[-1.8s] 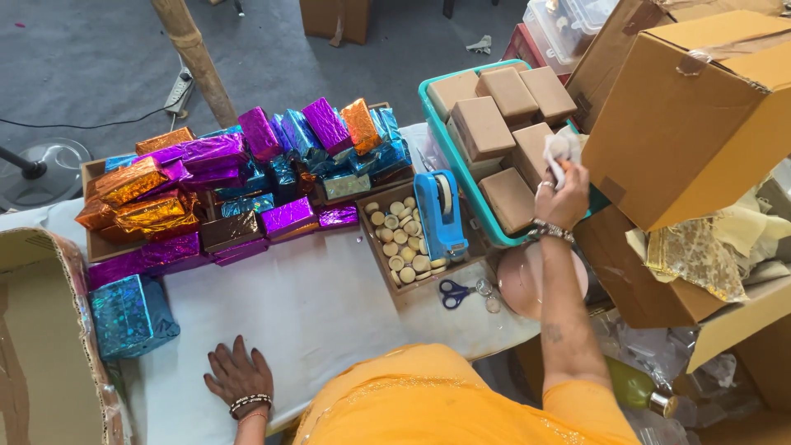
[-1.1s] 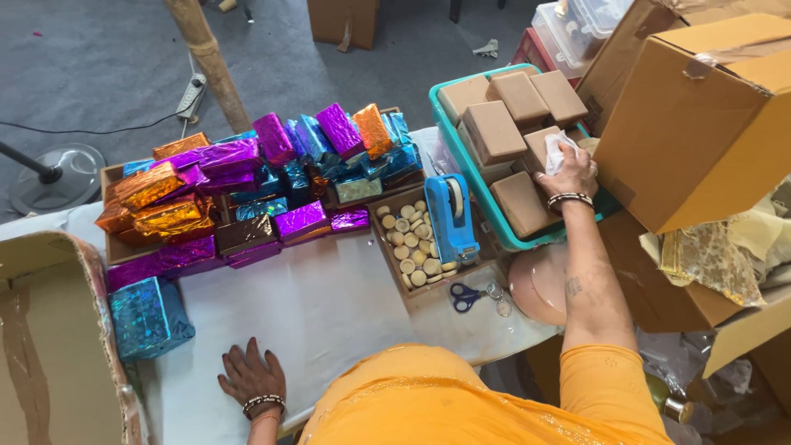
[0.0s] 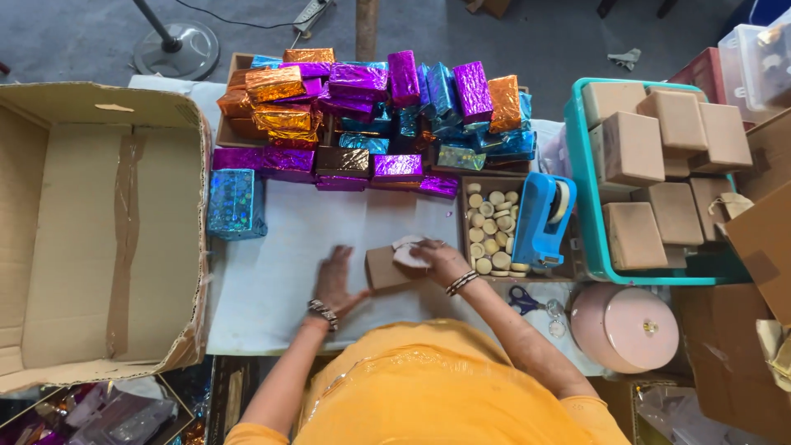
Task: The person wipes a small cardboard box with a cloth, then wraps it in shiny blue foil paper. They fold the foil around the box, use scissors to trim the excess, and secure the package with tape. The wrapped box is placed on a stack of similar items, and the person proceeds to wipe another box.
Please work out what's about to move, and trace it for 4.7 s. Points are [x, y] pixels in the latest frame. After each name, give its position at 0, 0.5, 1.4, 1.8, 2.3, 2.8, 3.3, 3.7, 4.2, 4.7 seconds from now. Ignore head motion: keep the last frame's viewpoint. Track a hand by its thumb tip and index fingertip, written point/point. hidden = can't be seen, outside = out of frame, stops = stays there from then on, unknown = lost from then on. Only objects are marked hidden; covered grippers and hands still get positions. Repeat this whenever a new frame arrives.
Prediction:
pale pink wiping cloth: [410, 253] [381, 243] [409, 229] [376, 253] [375, 263] [423, 224] [395, 258] [391, 254] [397, 250] [389, 256]
small brown cardboard box: [391, 267] [378, 266] [392, 271] [381, 278] [392, 270] [397, 265] [414, 270] stops
left hand: [371, 292]/[350, 246] [390, 287]/[370, 245] [391, 296]/[360, 255] [390, 291]/[364, 253] [390, 293]/[365, 254] [403, 278]/[380, 239] [392, 268]/[397, 257] [377, 259]/[373, 245] [402, 263]/[403, 250] [349, 235]/[351, 235]
right hand: [431, 267]/[410, 250] [386, 265]/[383, 239] [413, 241]/[416, 233] [380, 272]/[380, 240] [384, 279]/[379, 252] [419, 241]/[416, 240] [437, 241]/[428, 234] [432, 248]/[430, 247] [421, 257]/[416, 255] [425, 260]/[422, 255]

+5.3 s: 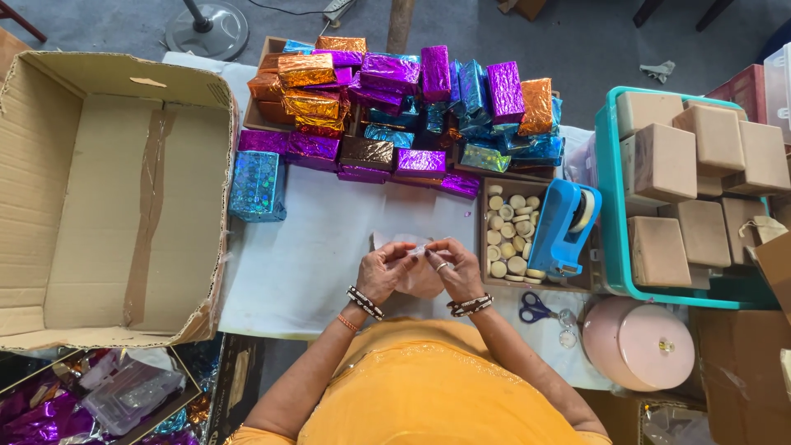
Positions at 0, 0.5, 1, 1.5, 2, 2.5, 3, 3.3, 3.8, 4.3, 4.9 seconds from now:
pale pink wiping cloth: [413, 263] [410, 258] [406, 264] [388, 260] [387, 263] [386, 261] [388, 262] [398, 261] [410, 257] [442, 267] [412, 252]
small brown cardboard box: [429, 266] [429, 266] [429, 266] [429, 266] [429, 266] [429, 266] [429, 266] [429, 266] [411, 259] [420, 263] [406, 278]
left hand: [410, 254]/[415, 249] [419, 264]/[415, 258] [386, 252]/[385, 249] [349, 244]/[346, 240] [351, 262]/[349, 257] [349, 259]/[346, 255] [353, 259]/[349, 258] [383, 287]/[369, 261] [408, 284]/[406, 260] [414, 290]/[416, 244] [396, 249]/[419, 255]
right hand: [430, 255]/[429, 249] [427, 260]/[429, 253] [472, 241]/[470, 241] [580, 254]/[580, 254] [578, 281]/[584, 285] [563, 280]/[566, 281] [583, 284]/[580, 280] [509, 272]/[509, 265] [412, 272]/[415, 252] [442, 280]/[445, 263] [399, 274]/[394, 249]

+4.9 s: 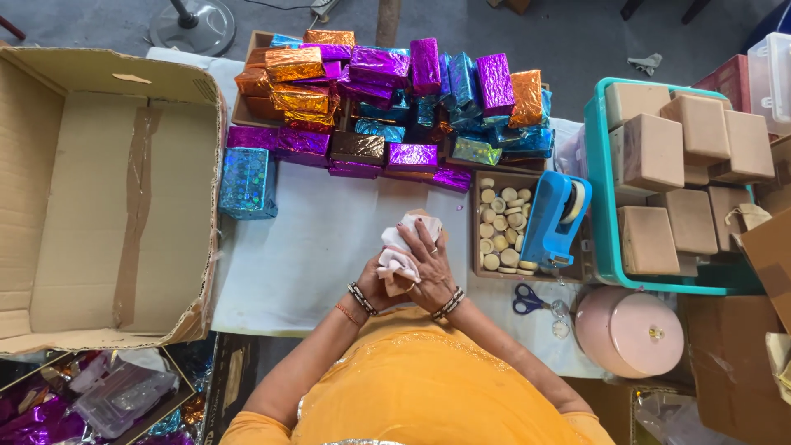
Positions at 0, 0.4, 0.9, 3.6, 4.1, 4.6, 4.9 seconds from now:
pale pink wiping cloth: [405, 248] [412, 219] [437, 226] [403, 260] [424, 233] [384, 249] [420, 227]
small brown cardboard box: [400, 274] [402, 268] [399, 241] [388, 266] [395, 257] [383, 273] [391, 258]
left hand: [389, 246]/[413, 251] [384, 245]/[413, 250] [401, 270]/[384, 228] unknown
right hand: [393, 271]/[387, 245] [407, 227]/[404, 216] [429, 226]/[437, 220] [417, 278]/[402, 249] [429, 240]/[427, 222] [385, 259]/[384, 231] [420, 236]/[427, 226]

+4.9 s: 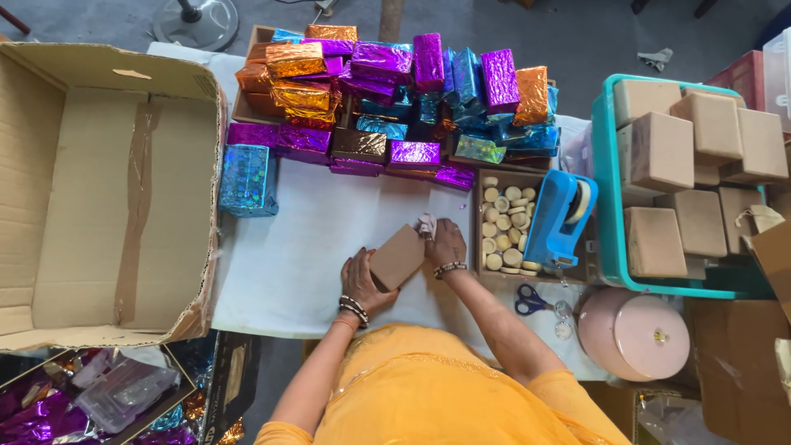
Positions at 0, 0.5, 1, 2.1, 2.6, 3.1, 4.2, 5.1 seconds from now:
pale pink wiping cloth: [426, 226] [395, 248] [419, 232] [421, 240] [423, 249] [414, 236] [363, 249] [395, 235]
small brown cardboard box: [397, 257] [379, 266] [388, 259] [384, 249] [386, 253] [379, 253] [358, 269] [368, 258]
left hand: [394, 286]/[370, 248] [386, 288]/[369, 246] [383, 281]/[370, 244] [377, 276]/[357, 223] [375, 269]/[360, 239] [374, 270]/[364, 221] [367, 274]/[366, 264] [363, 256]/[368, 253]
right hand: [426, 235]/[433, 225] [396, 261]/[400, 237] [416, 239]/[426, 229] [418, 247]/[425, 236] [419, 259]/[427, 246] [400, 250]/[416, 239] [358, 266]/[364, 238] [376, 255]/[391, 227]

